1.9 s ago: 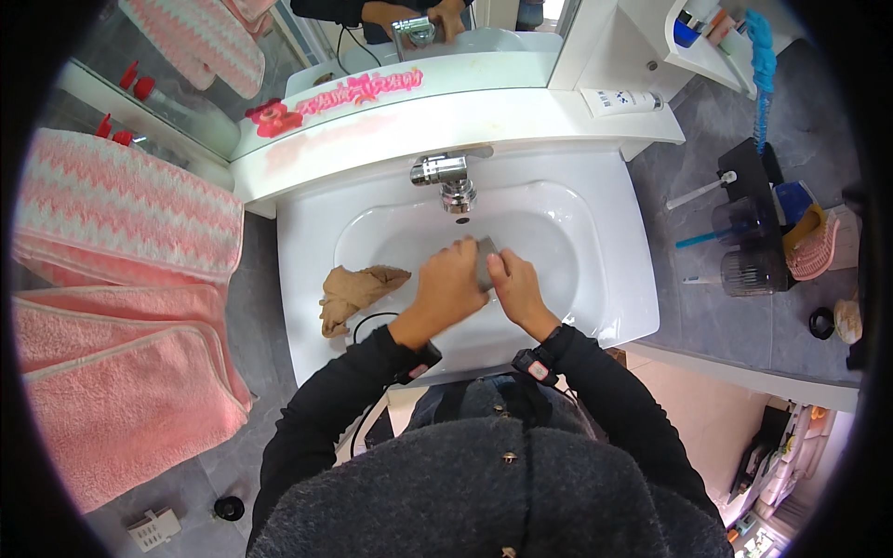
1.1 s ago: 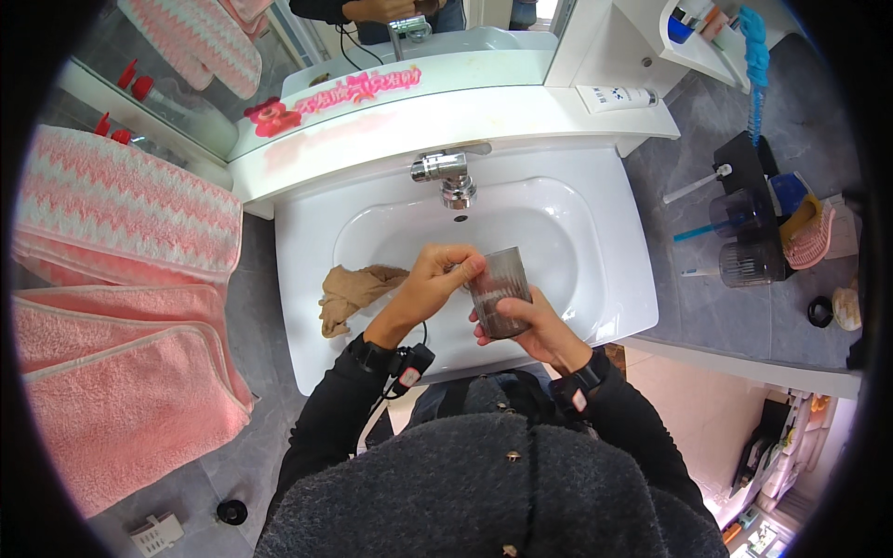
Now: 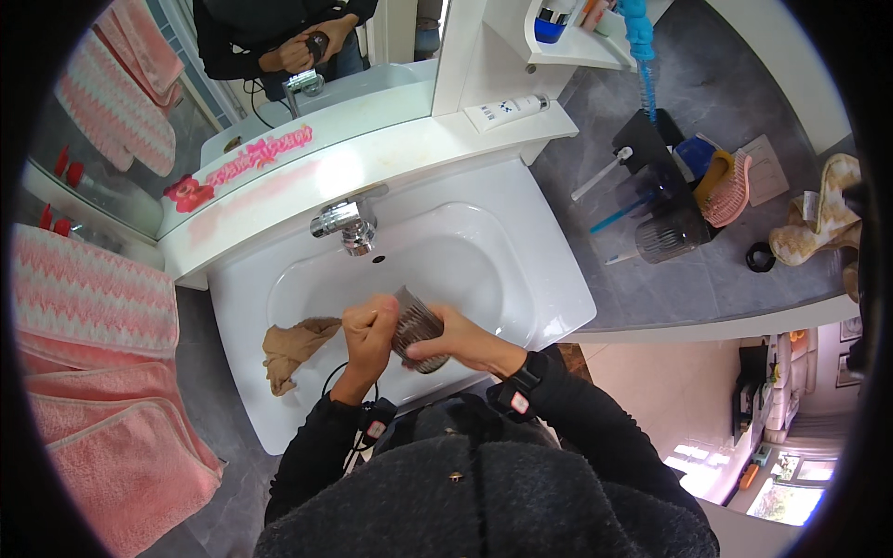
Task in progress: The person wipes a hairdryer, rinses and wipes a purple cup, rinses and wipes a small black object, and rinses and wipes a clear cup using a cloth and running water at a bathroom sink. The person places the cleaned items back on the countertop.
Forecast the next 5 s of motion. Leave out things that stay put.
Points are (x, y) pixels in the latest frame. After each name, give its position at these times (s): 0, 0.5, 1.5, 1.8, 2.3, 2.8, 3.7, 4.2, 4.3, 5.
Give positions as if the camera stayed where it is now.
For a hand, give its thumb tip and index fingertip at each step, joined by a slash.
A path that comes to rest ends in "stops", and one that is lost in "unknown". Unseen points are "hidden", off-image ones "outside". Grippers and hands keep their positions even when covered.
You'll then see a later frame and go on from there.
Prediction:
ribbed smoky clear cup: (417, 331) (411, 309) (451, 313) (440, 325) (429, 299) (428, 316) (444, 308) (445, 323) (423, 312) (378, 279)
left hand: (389, 298)/(388, 329) (413, 283)/(401, 310) (445, 286)/(433, 302) (448, 311)/(453, 295) (428, 274)/(422, 266) (433, 284)/(432, 281) (421, 314)/(413, 314) (418, 319)/(432, 297) (404, 321)/(413, 293) (375, 289)/(379, 271)
right hand: (408, 350)/(397, 323) (407, 335)/(418, 293) (442, 340)/(430, 308) (447, 348)/(424, 334) (425, 321)/(431, 282) (421, 342)/(430, 307) (452, 347)/(444, 284) (426, 287)/(420, 298) (416, 268)/(421, 275) (369, 187)/(379, 206)

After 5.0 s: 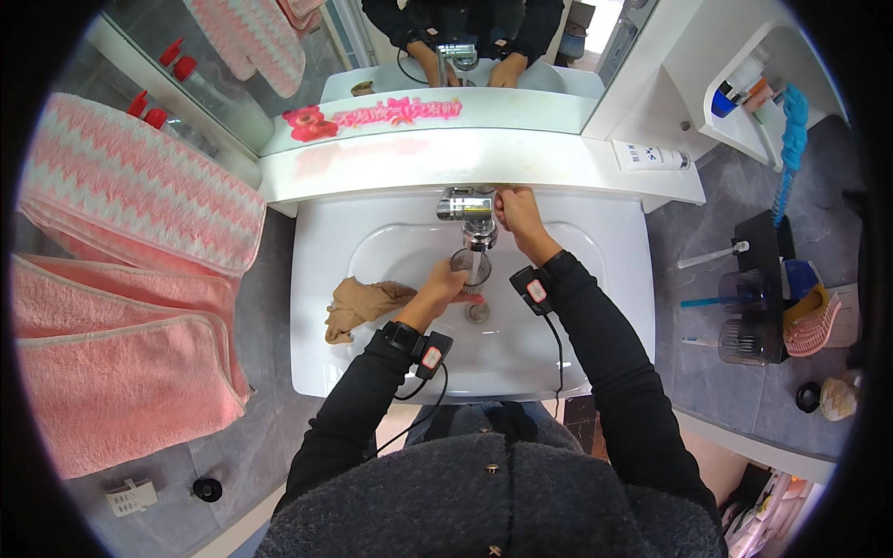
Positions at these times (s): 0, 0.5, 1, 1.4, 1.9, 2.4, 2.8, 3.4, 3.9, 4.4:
ribbed smoky clear cup: (470, 269) (473, 280) (480, 299) (506, 296) (503, 295) (485, 315) (465, 315) (488, 302) (499, 299) (509, 309)
left hand: (463, 278)/(473, 262) (467, 287)/(478, 275) (466, 283)/(480, 274) (477, 262)/(490, 269) (509, 321)/(499, 267) (503, 317)/(479, 306) (460, 283)/(481, 303) (478, 282)/(499, 292) (495, 324)/(493, 277) (409, 302)/(417, 274)
right hand: (495, 180)/(499, 202) (504, 191)/(501, 206) (500, 273)/(477, 281) (522, 285)/(523, 278) (505, 283)/(483, 283) (505, 273)/(480, 273) (528, 269)/(511, 263) (501, 333)/(493, 300) (544, 316)/(544, 283) (497, 337)/(518, 294)

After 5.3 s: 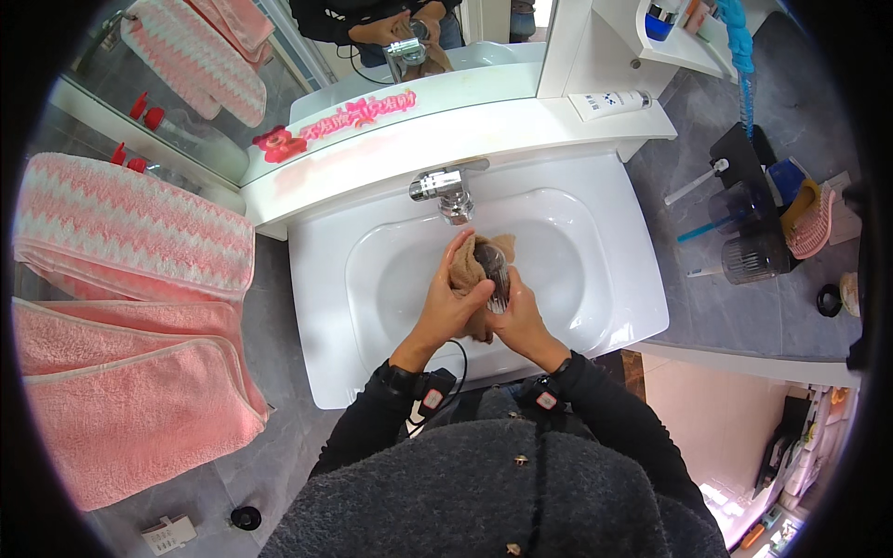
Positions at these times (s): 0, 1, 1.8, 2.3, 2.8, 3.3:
ribbed smoky clear cup: (491, 275) (471, 283) (477, 283) (518, 268) (550, 266) (698, 148)
brown cloth: (472, 272) (497, 311) (461, 302) (390, 314) (355, 307) (355, 307)
left hand: (487, 281)/(475, 238) (453, 278)/(481, 266) (434, 261)/(458, 262) (337, 263)/(353, 287) (502, 294)/(489, 236) (702, 154)/(691, 110)
right hand: (474, 305)/(487, 277) (509, 240)/(502, 236) (487, 278)/(490, 254) (542, 251)/(499, 242) (557, 256)/(564, 240) (639, 285)/(654, 246)

